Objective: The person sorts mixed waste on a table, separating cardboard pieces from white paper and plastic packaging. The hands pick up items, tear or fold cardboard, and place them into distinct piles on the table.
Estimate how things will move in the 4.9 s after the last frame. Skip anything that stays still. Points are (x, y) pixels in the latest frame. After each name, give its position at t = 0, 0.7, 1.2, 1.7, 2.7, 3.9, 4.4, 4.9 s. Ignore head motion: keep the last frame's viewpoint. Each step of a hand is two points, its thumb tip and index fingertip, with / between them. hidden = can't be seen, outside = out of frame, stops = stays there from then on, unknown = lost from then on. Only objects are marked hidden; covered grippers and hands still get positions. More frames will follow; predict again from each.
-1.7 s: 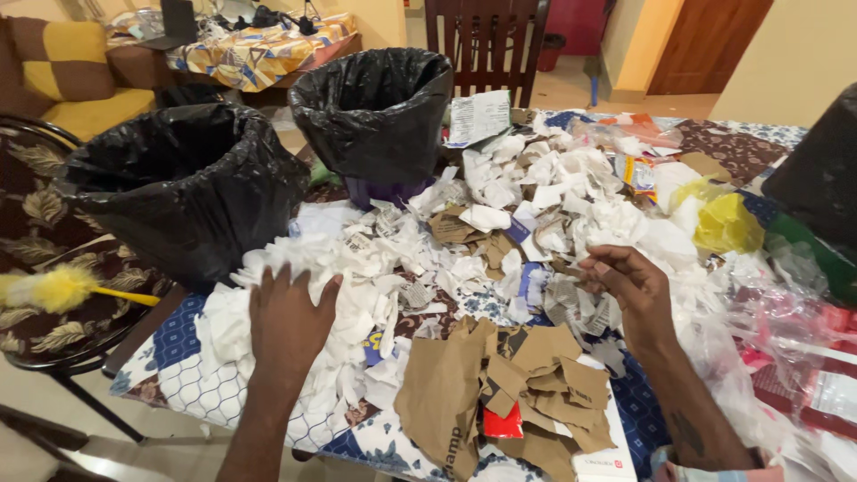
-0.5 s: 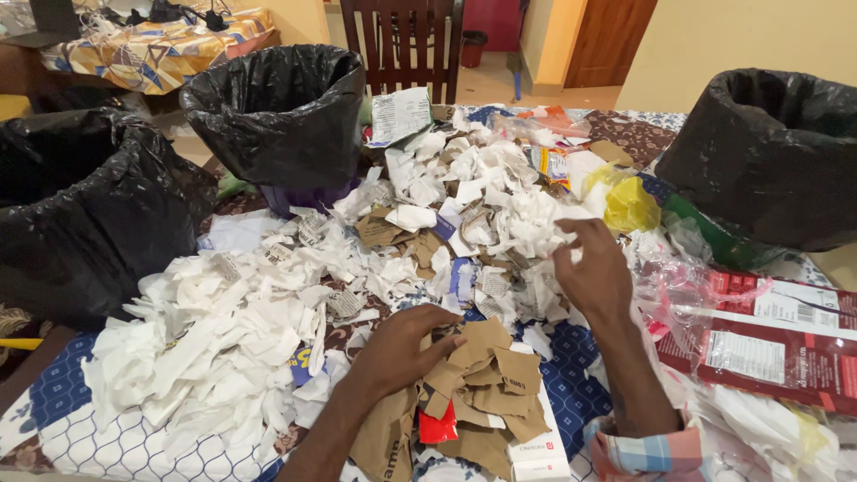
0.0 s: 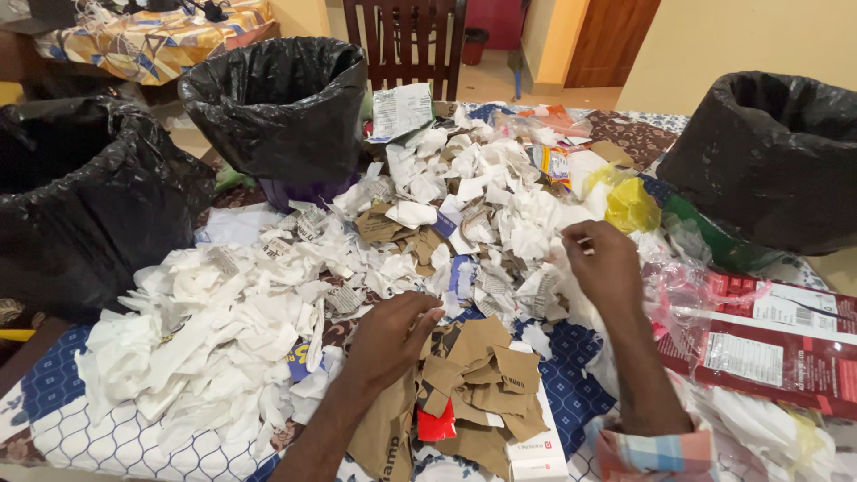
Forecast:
crumpled white tissue wad: (538, 233) (537, 226) (543, 223) (493, 262) (488, 270) (197, 276) (197, 280) (217, 276)
left hand: (437, 313)/(435, 308) (427, 305)/(427, 300) (428, 295)/(428, 287) (485, 272)/(492, 268) (475, 264)/(490, 264) (213, 280)/(198, 262) (264, 280)/(217, 248) (415, 265)/(402, 245)
right hand: (557, 240)/(562, 229) (559, 231)/(570, 209) (584, 231)/(589, 211) (514, 258)/(514, 243) (511, 271)/(502, 262) (518, 272)/(513, 233) (524, 268)/(517, 231) (514, 277)/(502, 247)

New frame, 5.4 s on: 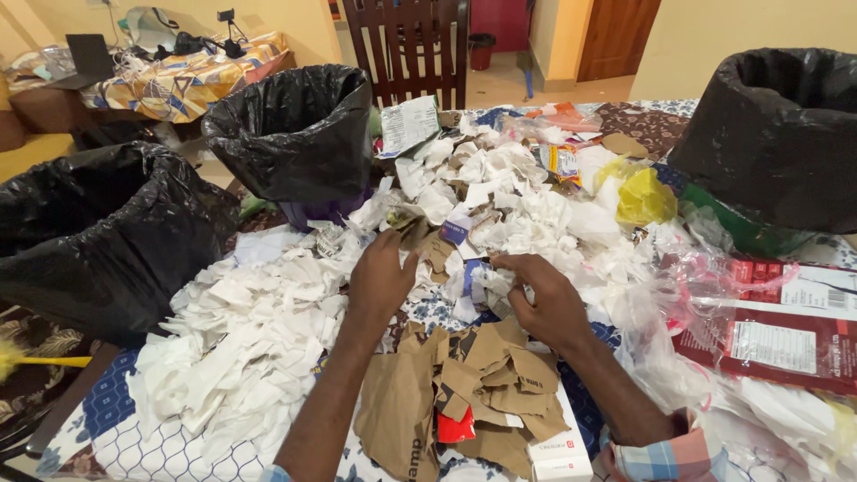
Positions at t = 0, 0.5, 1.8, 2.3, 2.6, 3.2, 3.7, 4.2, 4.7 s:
cardboard piece with small black print: (408, 230) (419, 220) (399, 372) (404, 362) (423, 342) stops
torn squarish cardboard piece: hidden hidden (432, 252) (432, 252) (432, 252) (438, 255) (435, 233) (430, 176) (485, 253)
left hand: (415, 254)/(400, 236) (404, 245)/(394, 222) (373, 398)/(391, 363) (393, 354)/(397, 334) (431, 277)/(429, 265) (446, 259)/(446, 247) (446, 240)/(448, 236) (425, 209)/(418, 190) (444, 272)/(452, 258)
right hand: (517, 290)/(497, 262) (512, 283)/(502, 254) (528, 253)/(522, 240) (528, 255)/(524, 242) (528, 255)/(524, 241) (526, 257)/(520, 243) (525, 255)/(519, 247) (523, 258)/(517, 248) (511, 269)/(513, 237)

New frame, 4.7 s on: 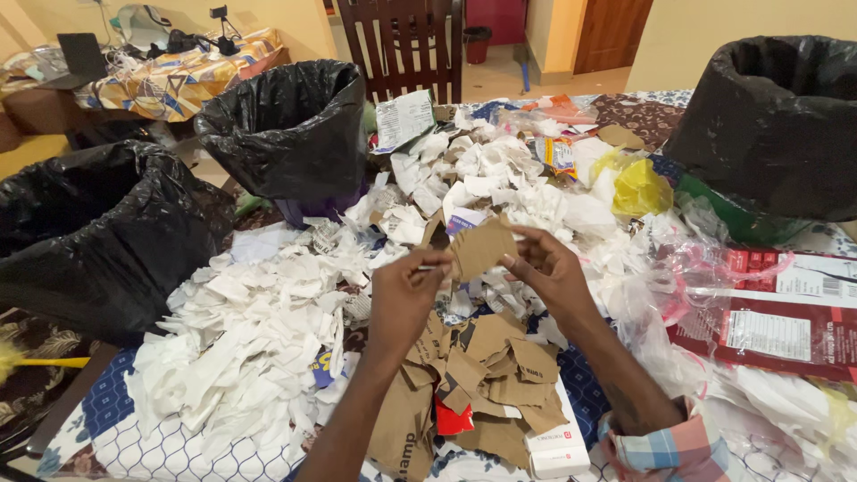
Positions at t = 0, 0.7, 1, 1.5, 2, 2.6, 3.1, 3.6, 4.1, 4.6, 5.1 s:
torn squarish cardboard piece: (482, 248) (539, 375) (547, 380) stops
long cardboard strip: hidden (433, 238) (433, 238) (433, 238) (436, 239) (447, 189) (448, 300) (476, 343) (461, 345) stops
left hand: (441, 268)/(449, 254) (520, 384)/(520, 372) (527, 388)/(515, 383) (446, 271)/(437, 260) (445, 266)/(422, 240) (431, 232)/(424, 213) (409, 305)/(410, 299) (463, 371)/(460, 325) (457, 326)/(453, 300) (455, 291)/(455, 273) (446, 256)/(443, 250)
right hand: (508, 263)/(509, 232) (587, 220)/(567, 215) (560, 231)/(546, 229) (545, 240)/(532, 237) (543, 241)/(530, 238) (510, 258)/(517, 222) (502, 290)/(496, 267) (528, 270)/(527, 258) (496, 284)/(495, 273) (529, 280)/(512, 264) (526, 261)/(522, 250)

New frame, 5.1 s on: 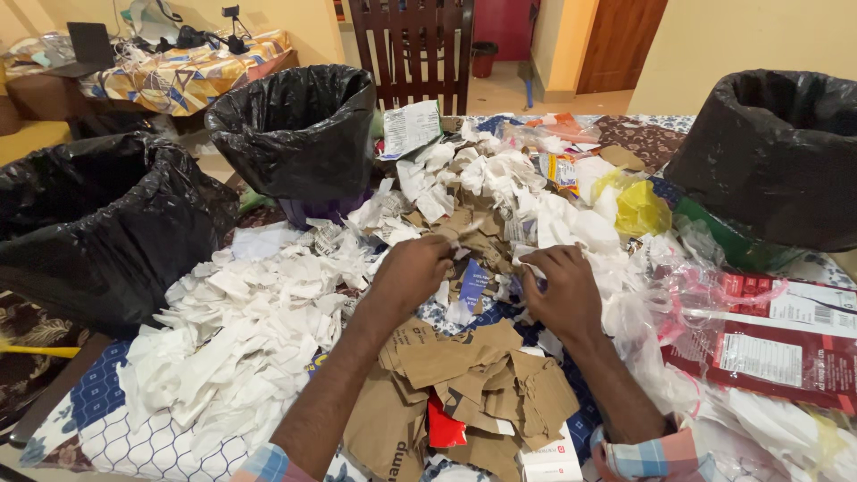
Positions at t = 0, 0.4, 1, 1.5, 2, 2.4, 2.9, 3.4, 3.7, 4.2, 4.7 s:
rounded cardboard piece: (453, 234) (431, 181) (451, 227) (513, 250) (511, 253) (465, 322) (386, 369) (375, 366) (358, 374) stops
left hand: (450, 263)/(446, 257) (425, 237)/(426, 213) (422, 250)/(421, 231) (474, 270)/(450, 236) (437, 304)/(428, 276) (440, 337)/(429, 303) (360, 369)/(349, 340) (391, 383)/(384, 360) (396, 303)/(394, 288) (425, 287)/(422, 275) (455, 292)/(453, 281)
right hand: (529, 272)/(525, 262) (524, 269)/(527, 243) (523, 264)/(541, 226) (525, 265)/(539, 239) (532, 260)/(528, 251) (485, 326)/(487, 318) (520, 264)/(509, 268) (484, 293)/(483, 273) (478, 293)/(473, 278) (494, 281)/(491, 269) (495, 288)/(495, 262)

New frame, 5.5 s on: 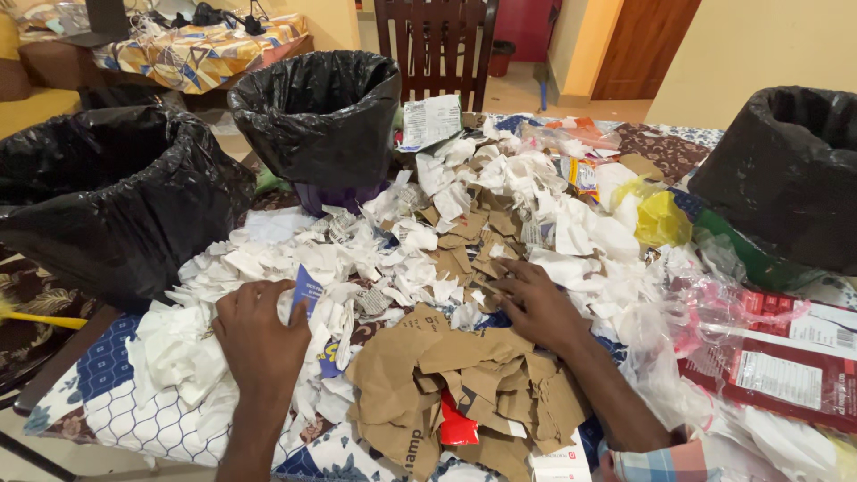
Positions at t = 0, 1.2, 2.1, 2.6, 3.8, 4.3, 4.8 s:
blue printed paper scrap: (307, 292) (322, 308) stops
small corrugated cardboard piece: hidden (527, 246) (570, 382) (584, 409) stops
small brown cardboard scrap: hidden hidden hidden hidden (459, 262) (460, 261) (502, 261)
left hand: (302, 304)/(288, 285) (463, 301)/(453, 281) (566, 372)/(563, 356) (507, 314)/(501, 299) (491, 292)/(465, 273) (445, 261)/(443, 250) (485, 263)/(488, 241)
right hand: (498, 300)/(494, 283) (551, 265)/(557, 243) (598, 247)/(583, 245) (556, 262)/(548, 257) (520, 290)/(520, 274) (525, 283)/(526, 264) (516, 283)/(527, 255)

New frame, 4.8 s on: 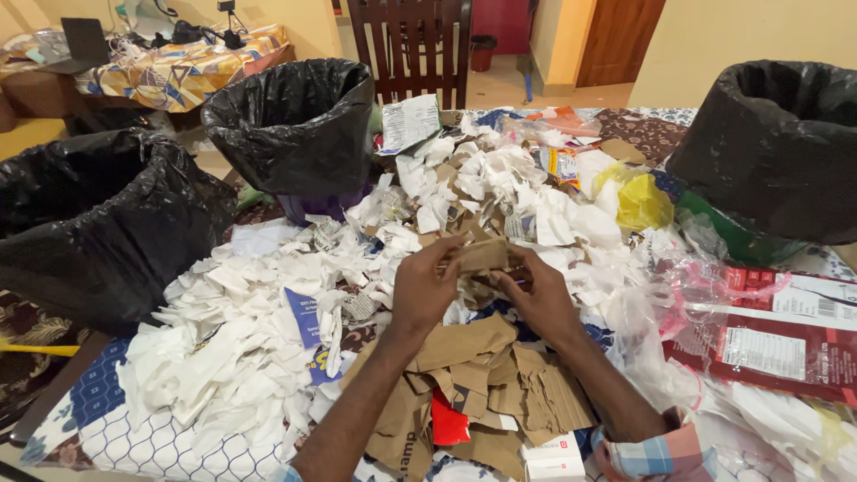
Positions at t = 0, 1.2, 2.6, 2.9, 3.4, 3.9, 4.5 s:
wide torn cardboard scrap: hidden (452, 287) (411, 327) (411, 327) (411, 327) hidden hidden
angular brown cardboard piece: hidden (490, 248) (491, 247) (476, 264) (495, 375) (490, 397) (490, 397)
left hand: (462, 258)/(464, 236) (411, 284)/(413, 296) (425, 315)/(413, 291) (472, 285)/(461, 276) (462, 379)/(488, 363) (461, 295)/(462, 274) (459, 263)/(453, 263)
right hand: (497, 276)/(506, 248) (516, 270)/(517, 248) (529, 261)/(525, 247) (517, 278)/(514, 269) (523, 266)/(513, 256) (525, 265)/(519, 251) (526, 263)/(519, 251)

